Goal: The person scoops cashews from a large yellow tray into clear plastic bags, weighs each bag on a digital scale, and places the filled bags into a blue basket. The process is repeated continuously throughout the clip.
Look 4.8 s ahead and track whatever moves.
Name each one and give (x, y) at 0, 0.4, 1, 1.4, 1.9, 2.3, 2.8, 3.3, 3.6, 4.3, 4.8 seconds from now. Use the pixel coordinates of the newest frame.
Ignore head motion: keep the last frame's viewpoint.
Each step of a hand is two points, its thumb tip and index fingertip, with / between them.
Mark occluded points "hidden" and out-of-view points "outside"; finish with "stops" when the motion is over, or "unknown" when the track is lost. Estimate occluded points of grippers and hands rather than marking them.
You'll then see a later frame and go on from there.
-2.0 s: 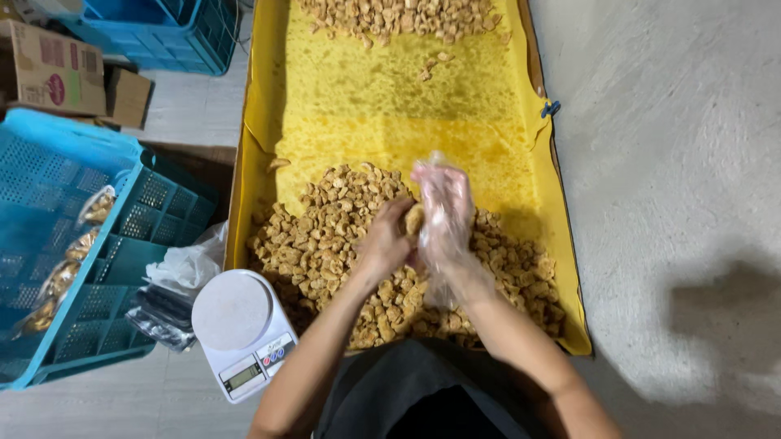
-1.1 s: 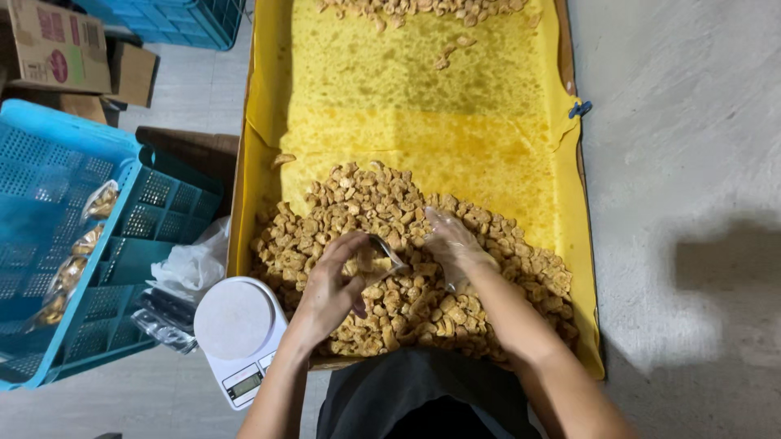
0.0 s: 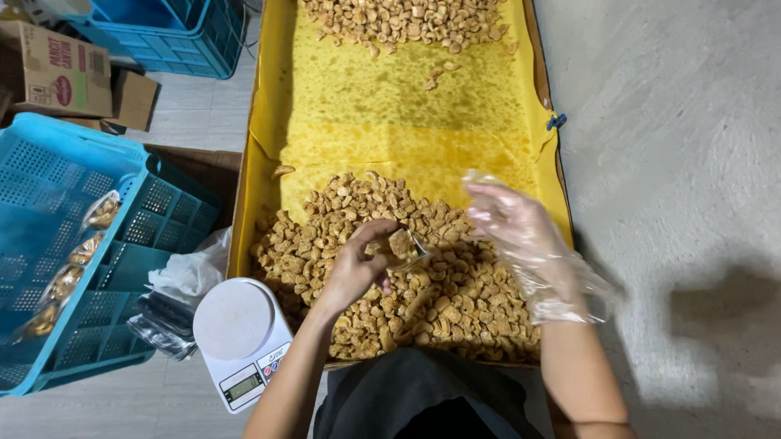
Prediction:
clear plastic pouch of cashews: (404, 248) (382, 247) (280, 287) (177, 341) (164, 353) (178, 349) (184, 347) (191, 342) (252, 248) (371, 216) (377, 218)
left hand: (385, 261)/(399, 225) (366, 266)/(373, 228) (258, 303)/(257, 260) (137, 360)/(125, 320) (96, 363)/(79, 352) (142, 352)/(126, 345) (149, 340)/(134, 331) (186, 342)/(182, 324) (206, 222)/(185, 233) (338, 184)/(340, 165) (354, 227)/(370, 191)
right hand: (464, 217)/(458, 189) (471, 241)/(467, 223) (419, 275)/(420, 252) (407, 283)/(408, 264) (407, 288)/(407, 269) (401, 290)/(403, 268) (397, 298)/(399, 272) (410, 291)/(408, 270) (376, 289)/(361, 274) (415, 237)/(400, 231) (422, 240)/(406, 220)

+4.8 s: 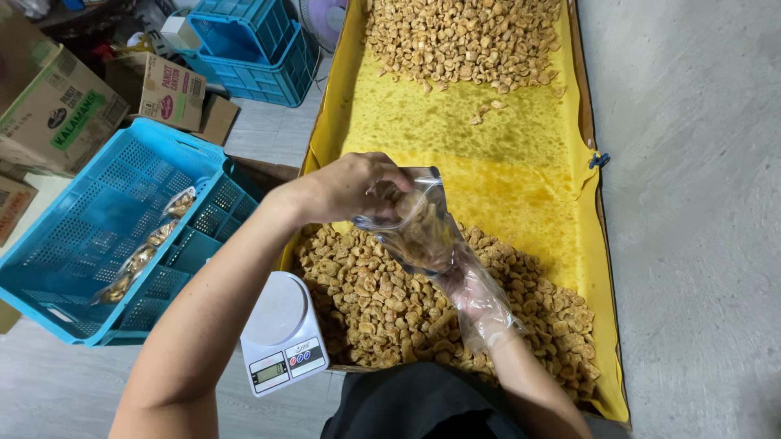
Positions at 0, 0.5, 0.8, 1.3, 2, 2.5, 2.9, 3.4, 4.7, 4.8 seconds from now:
clear plastic pouch of cashews: (415, 223) (412, 228) (411, 226) (416, 322) (412, 328) (401, 332) (405, 336) (382, 351) (199, 189) (210, 192)
left hand: (397, 221)/(413, 193) (393, 228)/(416, 202) (396, 214)/(397, 196) (410, 263)/(399, 270) (423, 261)/(415, 257) (401, 267)/(394, 268) (348, 290)/(345, 287) (342, 298)/(350, 299) (194, 189)/(194, 177) (203, 194)/(205, 181)
right hand: (453, 249)/(440, 233) (450, 255)/(436, 236) (442, 261)/(424, 246) (446, 279)/(414, 263) (420, 259)/(419, 263) (411, 259)/(408, 265) (417, 270)/(417, 267) (380, 276)/(375, 277) (279, 252)/(296, 257) (281, 248)/(299, 255)

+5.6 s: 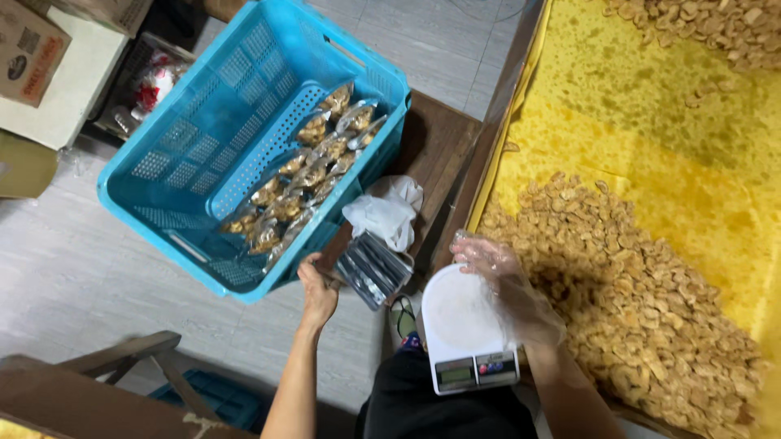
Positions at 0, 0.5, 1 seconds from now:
left hand: (336, 271)/(320, 256) (349, 278)/(352, 268) (352, 278)/(350, 280)
right hand: (470, 255)/(464, 245) (496, 277)/(488, 267) (606, 302)/(593, 283)

